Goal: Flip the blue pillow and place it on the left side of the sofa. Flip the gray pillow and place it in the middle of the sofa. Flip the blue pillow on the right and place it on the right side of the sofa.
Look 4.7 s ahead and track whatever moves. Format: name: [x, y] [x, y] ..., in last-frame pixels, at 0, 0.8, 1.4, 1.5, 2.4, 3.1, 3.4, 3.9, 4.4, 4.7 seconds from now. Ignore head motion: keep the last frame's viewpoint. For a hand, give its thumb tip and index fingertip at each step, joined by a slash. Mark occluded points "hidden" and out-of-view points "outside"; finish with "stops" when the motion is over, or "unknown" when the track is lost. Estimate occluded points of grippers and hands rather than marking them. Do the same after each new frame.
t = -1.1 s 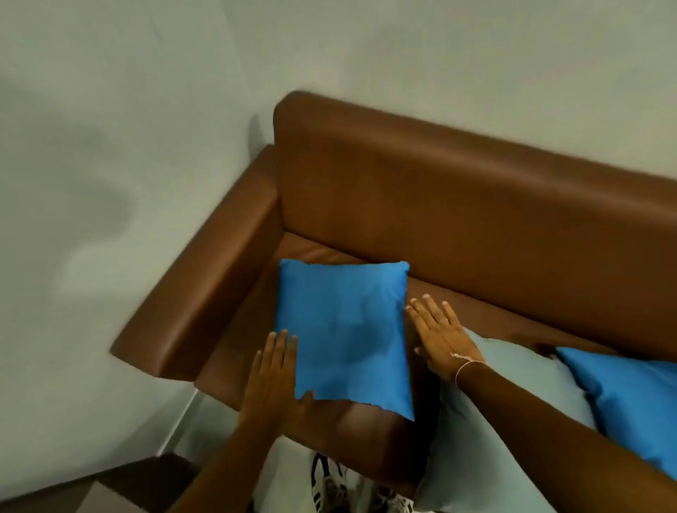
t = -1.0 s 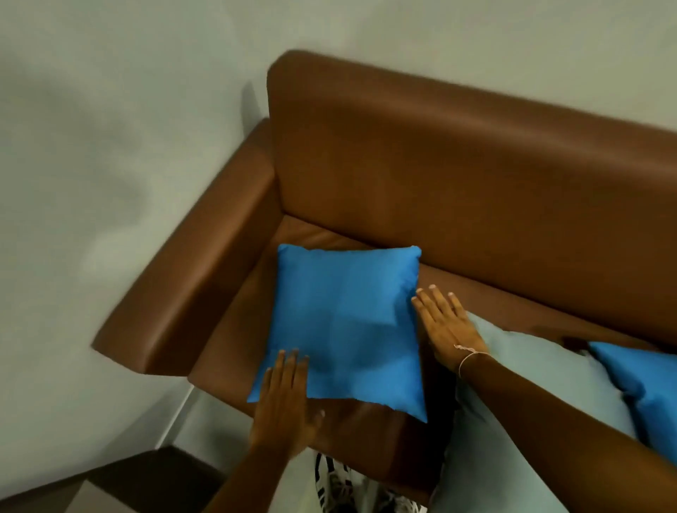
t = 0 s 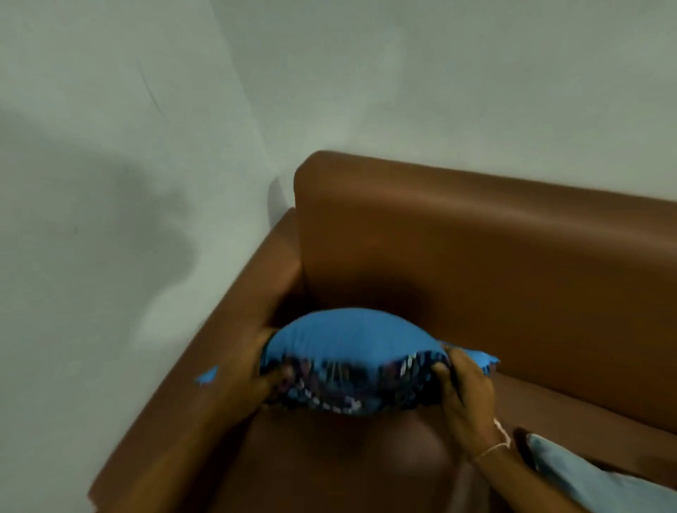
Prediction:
blue pillow with navy fan-patterned side: [352, 360] [340, 277] stops
gray pillow with cream floral side: [603, 487] [603, 487] [603, 487] [603, 487] outside [608, 400] [625, 402] stops
left hand: [297, 359]/[290, 332] [273, 244]/[273, 233] [474, 498]/[483, 434] outside outside/[596, 478] [562, 330]/[538, 332] [626, 357]/[617, 319] outside outside outside
right hand: [429, 357]/[427, 358] [401, 254]/[415, 252] outside outside outside outside outside outside outside outside

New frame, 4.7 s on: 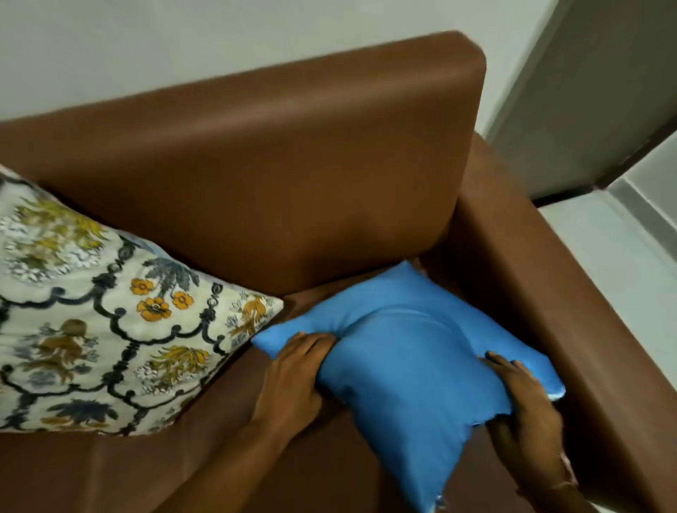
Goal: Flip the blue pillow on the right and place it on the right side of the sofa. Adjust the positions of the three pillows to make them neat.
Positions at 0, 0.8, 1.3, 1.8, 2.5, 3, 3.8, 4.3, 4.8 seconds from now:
gray pillow with cream floral side: [90, 323] [90, 323] [90, 323] [90, 323] [90, 323] [90, 323] [104, 316] [86, 322] [86, 322]
blue pillow with navy fan-patterned side: [413, 365] [399, 241] [395, 240] [395, 240] [395, 240] [395, 240] [395, 240] [395, 240] [399, 230]
left hand: [314, 383]/[333, 339] [351, 204]/[326, 197] [0, 145]/outside outside outside outside [49, 376]/outside [254, 285]/[210, 213] [359, 261]/[315, 221]
right hand: [490, 403]/[482, 356] [451, 173]/[458, 180] [199, 74]/[238, 32] outside outside [60, 289]/[141, 217] [182, 317]/[184, 271] [358, 192]/[410, 116] [449, 231]/[471, 187]

